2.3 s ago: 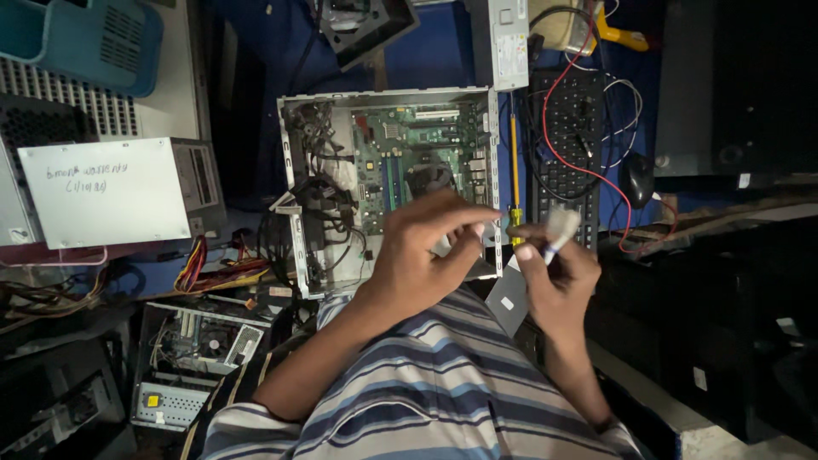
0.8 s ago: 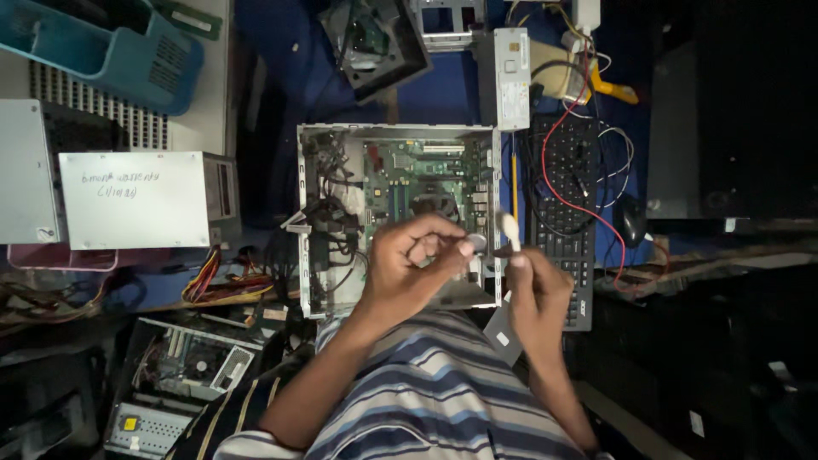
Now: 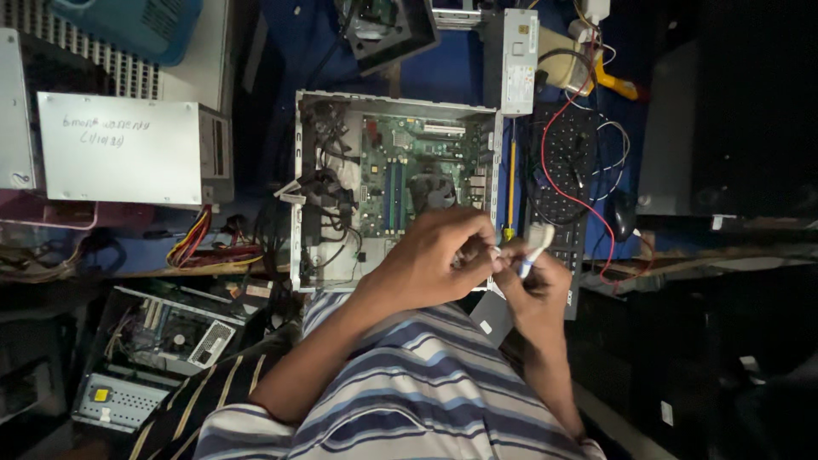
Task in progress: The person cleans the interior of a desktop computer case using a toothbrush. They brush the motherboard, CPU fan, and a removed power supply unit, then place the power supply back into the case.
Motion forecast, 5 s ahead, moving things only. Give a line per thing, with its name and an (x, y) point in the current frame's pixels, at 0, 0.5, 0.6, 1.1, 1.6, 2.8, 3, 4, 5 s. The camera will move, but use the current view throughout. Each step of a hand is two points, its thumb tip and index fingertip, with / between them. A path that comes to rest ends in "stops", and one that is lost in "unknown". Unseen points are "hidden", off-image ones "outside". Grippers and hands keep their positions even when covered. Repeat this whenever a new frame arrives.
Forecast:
white and blue toothbrush: (532, 253) (557, 249) (556, 249) (557, 248) (556, 247) (557, 249) (556, 250) (558, 257) (564, 255)
silver coin cell battery: (496, 253) (506, 247) (506, 247) (508, 246) (507, 245) (509, 247) (509, 246) (511, 252) (512, 253)
right hand: (496, 262)/(500, 256) (508, 255)/(510, 250) (508, 255)/(510, 250) (509, 255)/(511, 250) (509, 253)/(510, 248) (510, 255)/(513, 249) (510, 257)/(514, 249) (511, 260)/(513, 254) (513, 259)/(517, 256)

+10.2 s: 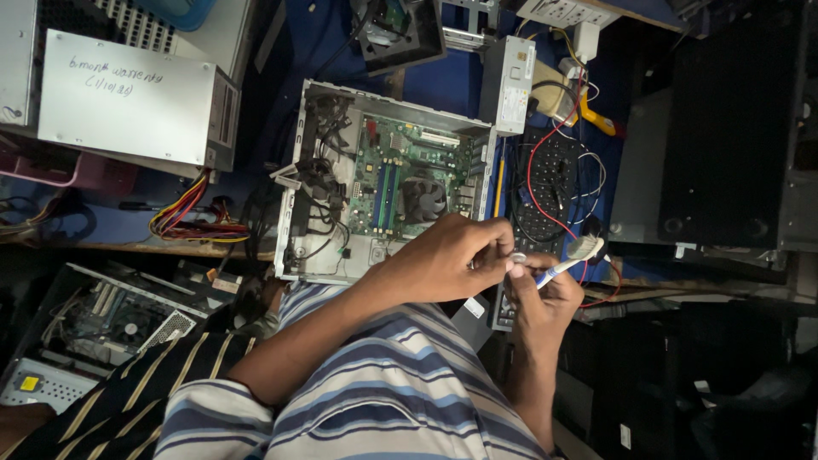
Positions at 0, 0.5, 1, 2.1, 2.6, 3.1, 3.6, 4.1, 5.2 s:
white and blue toothbrush: (565, 264) (566, 265) (565, 266) (529, 270) (533, 267) (504, 230) (509, 220) (512, 222) hidden
silver coin cell battery: (518, 257) (518, 257) (518, 258) hidden hidden (468, 208) (466, 210) (472, 231) (443, 233)
left hand: (512, 270)/(500, 258) (510, 271)/(500, 259) (510, 272)/(501, 261) (508, 261)/(489, 265) (505, 266)/(490, 263) (471, 208)/(457, 214) (468, 209)/(457, 215) (468, 236)/(474, 232) (446, 239)/(441, 227)
right hand: (514, 266)/(517, 262) (514, 265)/(516, 261) (515, 267)/(517, 263) (491, 279)/(498, 275) (501, 273)/(501, 269) (495, 242)/(496, 241) (503, 226)/(511, 231) (498, 226)/(510, 225) (446, 239)/(444, 234)

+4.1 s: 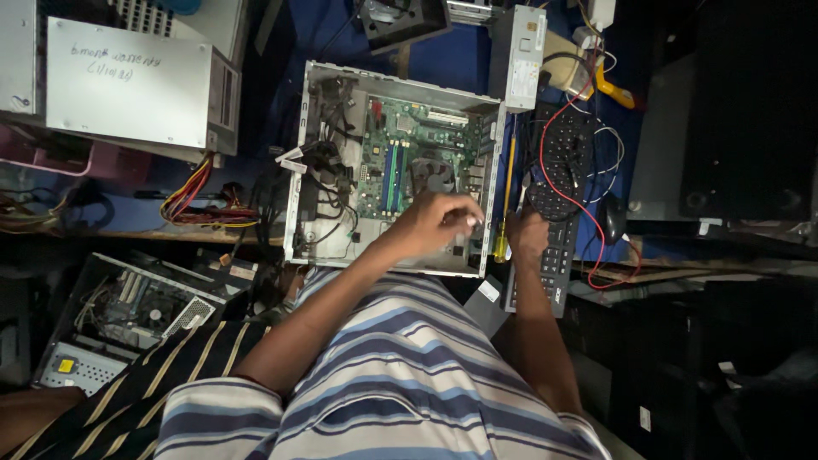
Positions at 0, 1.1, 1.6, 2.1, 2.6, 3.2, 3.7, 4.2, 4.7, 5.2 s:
silver coin cell battery: (476, 218) (448, 222) (426, 209) (441, 144) (433, 154) (434, 154) hidden hidden hidden (431, 153)
left hand: (471, 224)/(478, 220) (451, 228)/(445, 215) (422, 210)/(423, 199) (408, 215)/(417, 197) stops
right hand: (507, 211)/(519, 211) (452, 227)/(450, 222) (436, 212)/(433, 206) (449, 131)/(452, 134) (433, 143)/(443, 140) (436, 154)/(439, 132) (435, 156)/(443, 136) (435, 156)/(442, 137) (453, 140)/(461, 140) (485, 188)/(504, 164)

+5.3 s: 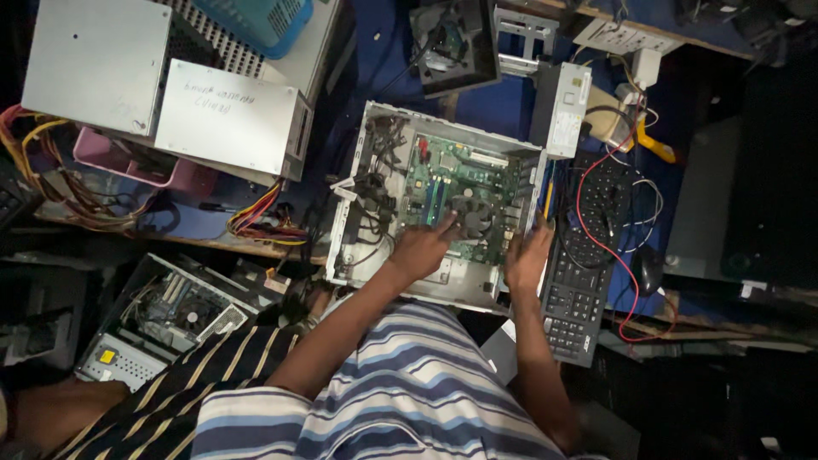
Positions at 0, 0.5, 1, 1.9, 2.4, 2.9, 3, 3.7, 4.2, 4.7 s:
right hand: (517, 233)/(538, 212) (507, 235)/(526, 218) (508, 236)/(529, 218) (511, 242)/(516, 240) (483, 241)/(499, 227) (522, 237)/(524, 232) (516, 239)/(521, 233) (506, 238)/(506, 228) (501, 241)/(511, 235) (500, 240)/(509, 236)

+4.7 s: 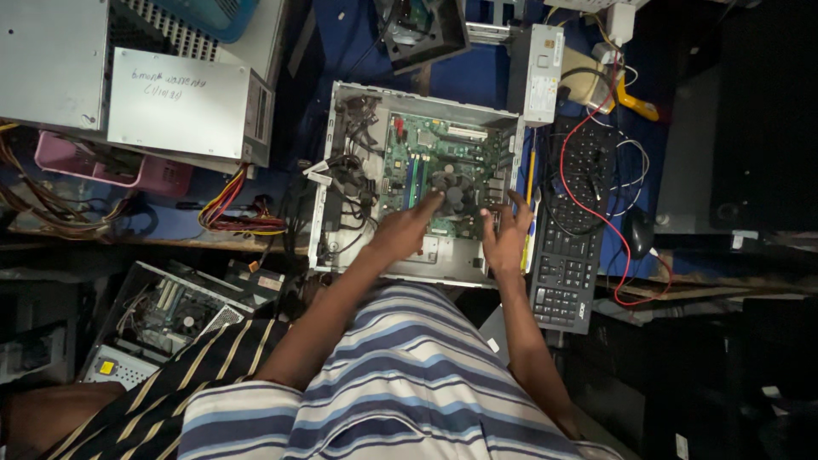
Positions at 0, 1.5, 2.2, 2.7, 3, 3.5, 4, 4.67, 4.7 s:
left hand: (416, 234)/(438, 193) (410, 224)/(405, 231) (423, 236)/(421, 237) (405, 224)/(408, 223) stops
right hand: (484, 212)/(493, 207) (471, 228)/(474, 216) (429, 243)/(428, 236) (433, 234)/(432, 225) stops

